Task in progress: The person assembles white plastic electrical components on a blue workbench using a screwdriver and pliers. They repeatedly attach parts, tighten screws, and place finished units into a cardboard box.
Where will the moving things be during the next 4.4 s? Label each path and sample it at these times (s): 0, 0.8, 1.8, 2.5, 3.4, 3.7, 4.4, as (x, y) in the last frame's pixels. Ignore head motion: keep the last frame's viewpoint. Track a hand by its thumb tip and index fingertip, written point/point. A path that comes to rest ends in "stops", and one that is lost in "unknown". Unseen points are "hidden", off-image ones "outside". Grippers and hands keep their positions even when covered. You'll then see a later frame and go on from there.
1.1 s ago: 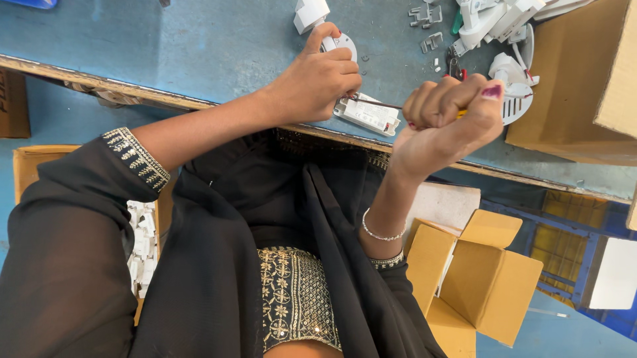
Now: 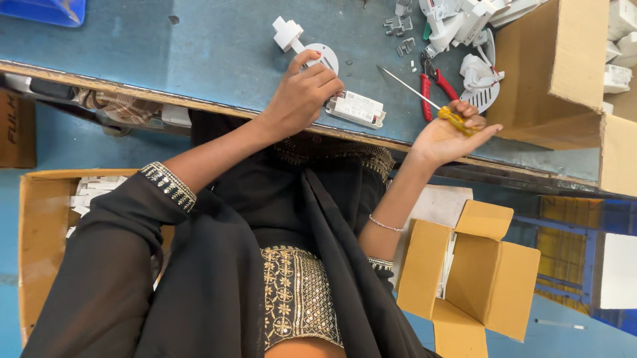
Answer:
yellow-handled screwdriver: (430, 102) (439, 112) (392, 99) (397, 103) (396, 106) (398, 107) (393, 103)
white track-light mount with round base: (304, 52) (301, 52) (301, 64) (304, 72) (298, 76) stops
left hand: (322, 88)/(336, 91) (325, 90)/(334, 90) (328, 105)/(329, 102) (335, 108)/(335, 105) stops
right hand: (503, 129)/(469, 129) (545, 107)/(495, 136) (458, 80)/(438, 120) (464, 82)/(439, 122) (464, 90)/(441, 126) (465, 91)/(442, 127) (459, 82)/(434, 124)

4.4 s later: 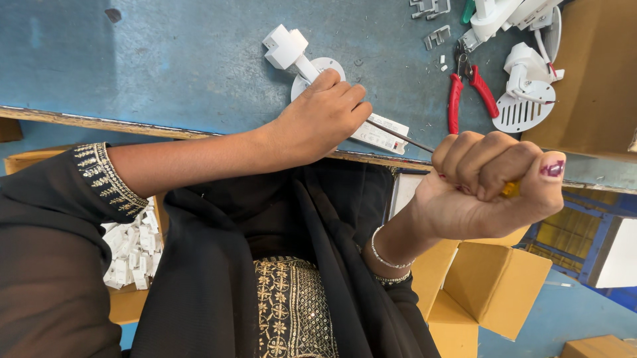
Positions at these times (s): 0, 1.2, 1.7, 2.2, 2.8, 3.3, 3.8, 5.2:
yellow-handled screwdriver: (440, 155) (429, 155) (430, 155) (432, 154) (455, 150) (463, 71) (523, 85) (446, 162)
white track-light mount with round base: (305, 67) (309, 57) (307, 55) (309, 54) (308, 54) (302, 53) (306, 50) (305, 70)
left hand: (348, 118)/(349, 116) (345, 120)/(343, 119) (344, 111)/(344, 111) (345, 111)/(339, 110) (349, 111)/(350, 108) (341, 107)/(356, 105) (342, 106)/(358, 108) (341, 127)/(351, 122)
right hand: (562, 166)/(496, 197) (546, 163)/(481, 192) unknown

